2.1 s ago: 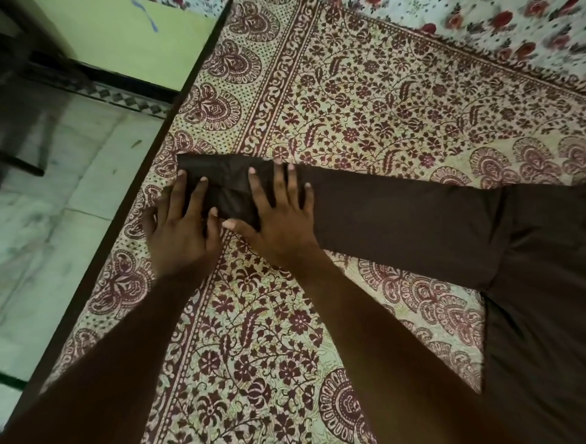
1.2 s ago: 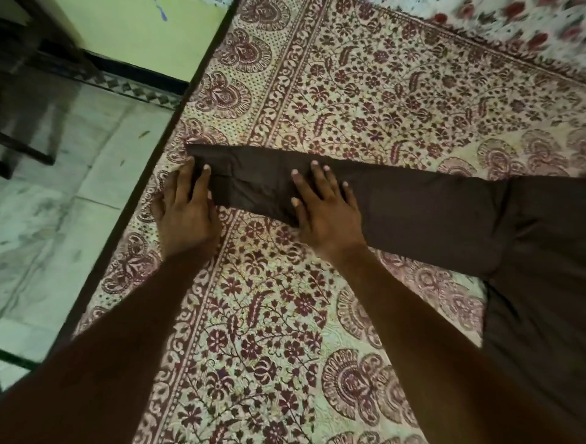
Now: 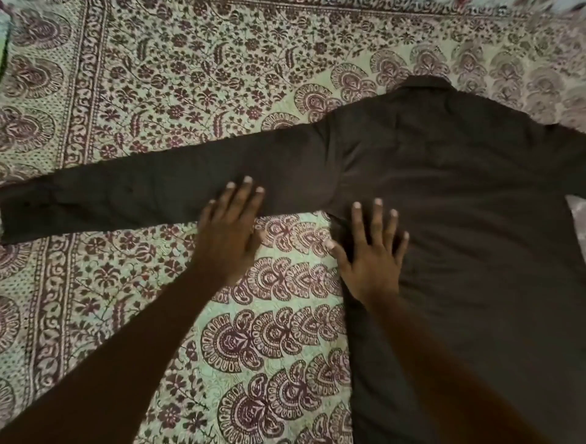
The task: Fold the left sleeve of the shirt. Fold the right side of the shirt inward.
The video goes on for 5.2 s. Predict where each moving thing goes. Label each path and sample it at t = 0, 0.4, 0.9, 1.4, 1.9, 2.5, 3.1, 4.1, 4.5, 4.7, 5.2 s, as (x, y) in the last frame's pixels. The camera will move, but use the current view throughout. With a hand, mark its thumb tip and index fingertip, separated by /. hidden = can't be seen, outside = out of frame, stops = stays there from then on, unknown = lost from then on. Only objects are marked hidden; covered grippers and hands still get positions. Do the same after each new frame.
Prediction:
dark brown long-sleeved shirt: (462, 256) (462, 256) (462, 256) (462, 256) (462, 256) (462, 256) (462, 256) (462, 256) (462, 256) (462, 256) (332, 176)
left hand: (262, 226)/(257, 188) (371, 322)/(371, 275) (378, 294)/(366, 252) (384, 358)/(357, 305) (427, 434)/(408, 376) (493, 433)/(483, 385) outside/(517, 415) outside (216, 380)/(193, 346) (125, 345)/(77, 310) (101, 326)/(59, 301)
right hand: (331, 243)/(357, 208) (398, 334)/(410, 302) (416, 298)/(426, 266) (402, 286)/(407, 252) (449, 371)/(454, 333) (484, 336)/(480, 303) (553, 426)/(559, 388) (476, 438)/(485, 401) (270, 362)/(272, 333) (167, 316)/(174, 290) (48, 238)/(40, 215)

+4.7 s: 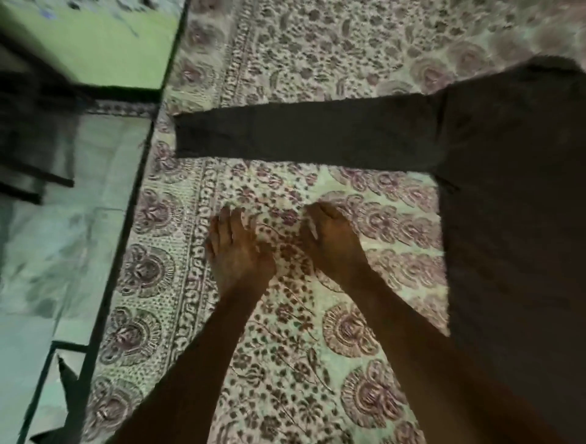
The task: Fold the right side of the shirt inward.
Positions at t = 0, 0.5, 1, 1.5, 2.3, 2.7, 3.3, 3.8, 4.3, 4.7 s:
dark brown long-sleeved shirt: (531, 229) (449, 146) (431, 148) outside (519, 238) (520, 238) (532, 239) (552, 246) (572, 258) (572, 258)
left hand: (264, 245)/(234, 210) (243, 231)/(213, 207) (248, 222)/(218, 198) (424, 177)/(380, 158) (565, 175)/(570, 139) outside outside (561, 236)/(545, 199) (562, 326)/(550, 289) (555, 412)/(538, 376)
right hand: (304, 226)/(306, 211) (212, 158)/(207, 140) (237, 140)/(248, 147) (545, 122)/(545, 108) outside outside outside outside (563, 221)/(555, 185) (545, 303)/(543, 273)

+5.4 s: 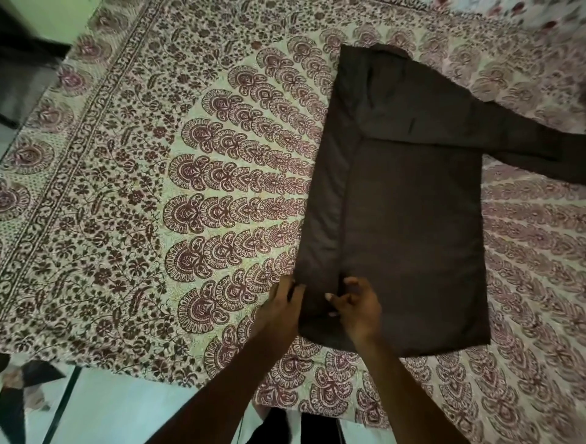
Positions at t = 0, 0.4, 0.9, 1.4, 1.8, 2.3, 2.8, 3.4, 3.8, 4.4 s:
dark brown long-sleeved shirt: (403, 201) (404, 200) (395, 188) stops
left hand: (295, 311)/(301, 283) (308, 322)/(304, 313) (303, 313)/(311, 271) (326, 245)/(324, 223) (335, 202)/(329, 176) (334, 200)/(330, 166) (333, 198)/(329, 165) (332, 198)/(328, 165) (332, 200)/(328, 165) (334, 313)/(335, 270)
right hand: (327, 298)/(343, 287) (332, 298)/(351, 275) (333, 228)/(332, 205) (338, 212)/(324, 194) (342, 164)/(330, 149) (347, 105)/(346, 89) (334, 76)/(337, 61) (327, 76)/(337, 54) (325, 118)/(340, 95) (337, 222)/(329, 195)

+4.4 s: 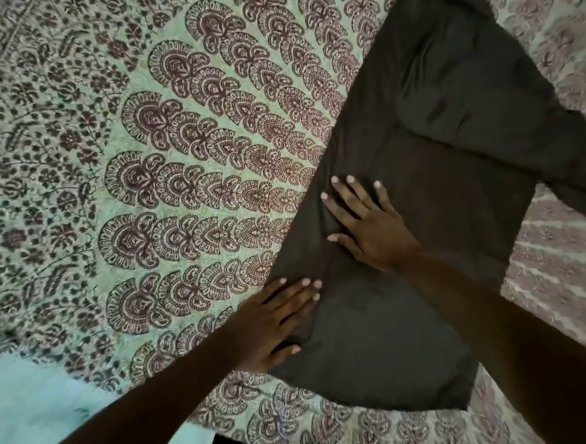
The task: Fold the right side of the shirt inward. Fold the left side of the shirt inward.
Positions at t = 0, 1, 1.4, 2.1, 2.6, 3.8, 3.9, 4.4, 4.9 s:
dark brown long-sleeved shirt: (412, 211) (412, 211) (412, 211) (412, 211) (412, 211) (411, 208) (416, 215) (422, 217) (412, 208)
left hand: (299, 343)/(313, 292) (263, 307)/(271, 278) (295, 320)/(296, 273) (344, 337)/(344, 304) (503, 217)/(504, 179) (512, 139)/(503, 153) (499, 140)/(502, 156) (332, 238)/(354, 217) (317, 288)/(323, 236)
right hand: (331, 233)/(331, 193) (289, 293)/(290, 251) (326, 310)/(326, 275) (385, 316)/(382, 294) (581, 219)/(576, 209) (572, 202)/(581, 206) (542, 214)/(570, 223) (392, 292)/(411, 296) (340, 359)/(333, 329)

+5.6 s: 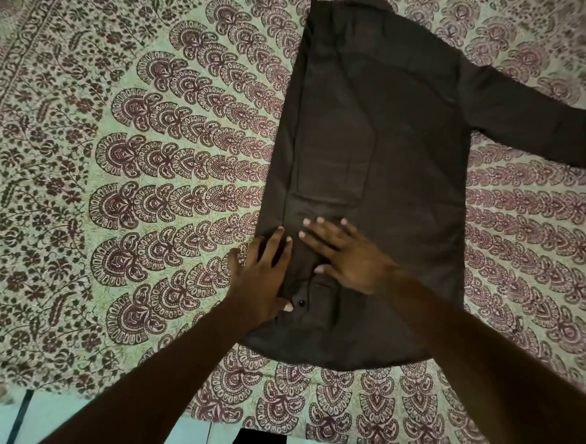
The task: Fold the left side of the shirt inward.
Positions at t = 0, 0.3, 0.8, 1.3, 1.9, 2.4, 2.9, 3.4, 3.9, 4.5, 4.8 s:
left hand: (294, 305)/(288, 236) (293, 305)/(286, 236) (315, 208)/(305, 173) (319, 197)/(313, 153) (317, 198)/(310, 154) (318, 198)/(310, 155) (319, 198)/(311, 154) (320, 198)/(311, 158) (296, 294)/(306, 210) (410, 226)/(409, 184) (514, 201)/(527, 153)
right hand: (315, 266)/(305, 232) (320, 242)/(305, 213) (332, 203)/(320, 176) (339, 150)/(337, 115) (313, 92)/(310, 56) (306, 49)/(319, 14) (309, 59)/(324, 30) (353, 154)/(357, 122) (319, 308)/(328, 255) (464, 215)/(470, 197) outside

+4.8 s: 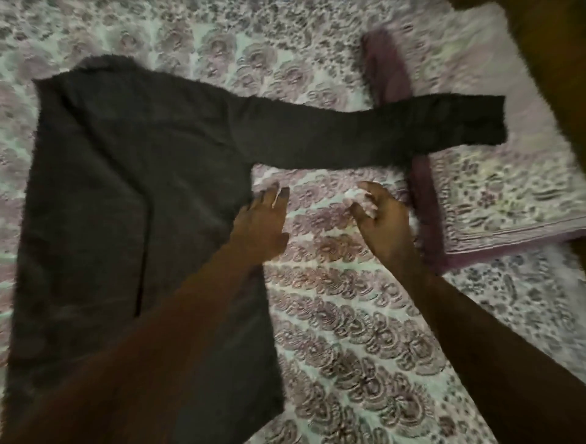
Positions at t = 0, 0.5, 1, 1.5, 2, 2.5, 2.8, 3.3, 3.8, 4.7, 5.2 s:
dark brown long-sleeved shirt: (142, 243) (195, 209) (142, 231) (172, 258) (192, 241) (191, 241) (189, 240) (192, 245) (184, 250) (147, 256) (141, 254)
left hand: (290, 234)/(285, 183) (323, 217)/(316, 159) (330, 124)/(336, 149) (65, 135)/(64, 119) outside outside (51, 171)/(42, 151) (17, 155)/outside (96, 177)/(77, 144) (195, 300)/(205, 297) (230, 357)/(208, 339)
right hand: (352, 202)/(358, 188) (465, 127)/(489, 121) (335, 183)/(346, 141) (250, 172)/(256, 144) (188, 147)/(201, 147) (161, 165)/(170, 151) (136, 150)/(146, 139) (132, 166)/(137, 137) (188, 198)/(189, 166) (188, 361)/(192, 325) (243, 395)/(237, 383)

